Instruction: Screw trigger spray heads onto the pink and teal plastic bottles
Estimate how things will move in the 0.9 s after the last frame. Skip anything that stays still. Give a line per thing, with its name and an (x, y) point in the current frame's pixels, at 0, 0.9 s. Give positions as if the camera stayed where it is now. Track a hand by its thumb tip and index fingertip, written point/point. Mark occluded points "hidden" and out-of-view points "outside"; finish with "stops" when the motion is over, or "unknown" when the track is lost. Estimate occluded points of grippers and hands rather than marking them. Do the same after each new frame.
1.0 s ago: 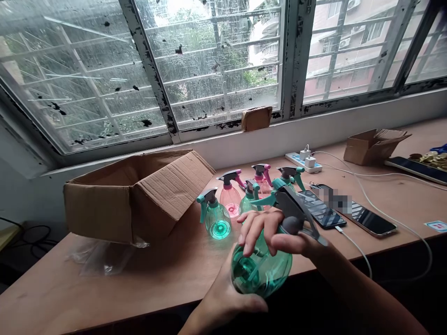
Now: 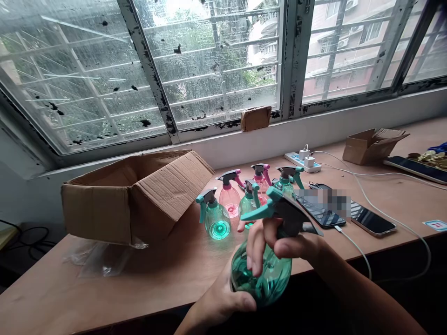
teal spray bottle: (265, 259) (251, 239)
left hand: (258, 310)/(261, 228) (263, 277)/(240, 230)
right hand: (275, 258)/(277, 259) (240, 220)/(233, 230)

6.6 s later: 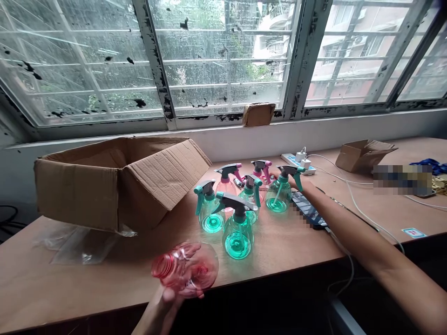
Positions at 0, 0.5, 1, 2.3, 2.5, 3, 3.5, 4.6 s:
pink plastic bottle: (189, 270) (196, 275) (275, 319) (240, 311) (241, 310) (240, 321) (241, 324) hidden
pink and grey trigger spray head: hidden (308, 144) hidden (235, 241) (228, 249) (238, 273) stops
left hand: (166, 292)/(185, 241) (169, 289)/(193, 248) outside/(270, 316) (216, 297)/(253, 295) (219, 302)/(256, 291) (231, 313)/(249, 293) (224, 317)/(249, 301) unknown

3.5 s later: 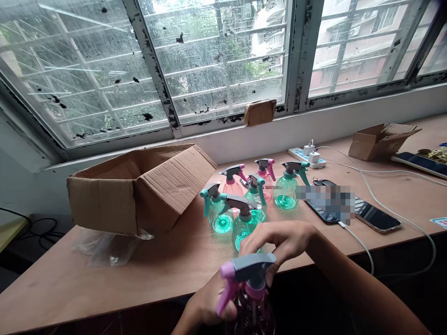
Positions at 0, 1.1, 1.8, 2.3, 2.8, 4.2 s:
pink plastic bottle: (253, 316) hidden (248, 305) (258, 302) (271, 283) (267, 264)
pink and grey trigger spray head: (248, 273) (246, 271) (233, 247) (256, 230) (287, 203) (264, 187)
right hand: (279, 301)/(250, 284) (280, 320)/(243, 289) (247, 312)/(222, 277) (279, 297)/(251, 280) (312, 261)/(267, 231) (283, 221)/(250, 210)

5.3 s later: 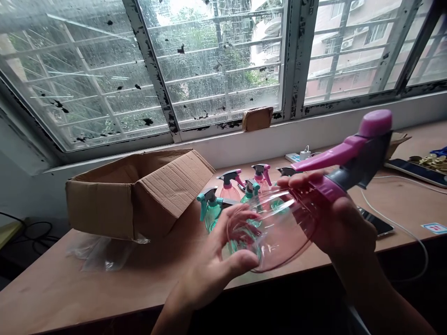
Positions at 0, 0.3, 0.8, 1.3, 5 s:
pink plastic bottle: (274, 228) (266, 218) (283, 241) (290, 237) (293, 213)
pink and grey trigger spray head: (360, 156) (365, 164) (401, 181) (371, 179) (284, 171)
left hand: (254, 258)/(251, 210) (267, 263)/(230, 203) (243, 250)/(267, 216) (303, 296)/(262, 209) outside/(303, 282)
right hand: (343, 200)/(311, 179) (338, 194)/(309, 178) (385, 232)/(320, 209) (336, 193)/(316, 215) (276, 184)/(304, 193)

